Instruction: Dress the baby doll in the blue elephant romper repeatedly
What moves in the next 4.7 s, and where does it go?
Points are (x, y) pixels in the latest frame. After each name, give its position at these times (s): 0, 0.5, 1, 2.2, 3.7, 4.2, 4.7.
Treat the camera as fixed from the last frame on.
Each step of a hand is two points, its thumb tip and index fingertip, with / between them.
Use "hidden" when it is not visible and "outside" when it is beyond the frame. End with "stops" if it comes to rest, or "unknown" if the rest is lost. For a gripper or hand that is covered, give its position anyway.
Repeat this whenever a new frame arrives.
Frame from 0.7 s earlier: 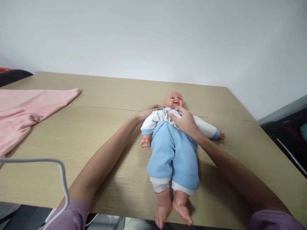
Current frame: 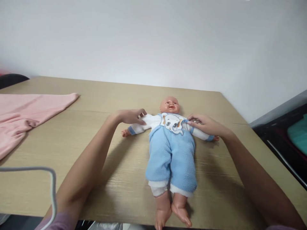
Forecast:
left hand: (144, 125)/(145, 117) (189, 127)/(188, 122) (194, 129)/(193, 128) (189, 118)/(185, 119) (186, 121)/(180, 122) (180, 116)/(179, 114) (175, 117)/(179, 114)
right hand: (188, 124)/(187, 123) (206, 137)/(210, 127) (192, 125)/(198, 119) (195, 126)/(188, 128) unknown

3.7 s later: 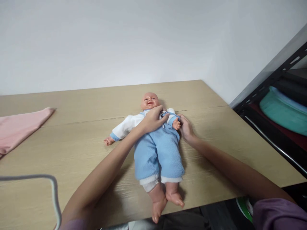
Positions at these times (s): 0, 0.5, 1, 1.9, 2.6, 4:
left hand: (170, 114)/(164, 116) (163, 110)/(163, 109) (160, 112)/(163, 108) (167, 119)/(165, 115) unknown

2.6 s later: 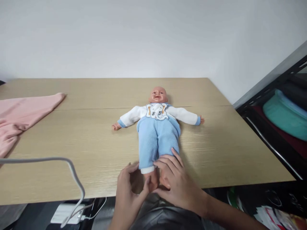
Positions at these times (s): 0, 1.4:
right hand: (152, 188)/(153, 165) (190, 123)/(193, 116)

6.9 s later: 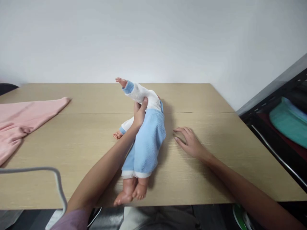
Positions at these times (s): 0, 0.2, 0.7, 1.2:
baby doll: (150, 125) (154, 128) (162, 132) (163, 132)
blue elephant romper: (148, 139) (153, 142) (162, 141) (162, 140)
left hand: (148, 98)/(147, 96) (156, 100)/(153, 97) (152, 108)/(152, 106) (155, 110)/(157, 116)
right hand: (176, 138)/(174, 133) (176, 135)/(175, 130) (187, 121)/(184, 125) (176, 128)/(177, 122)

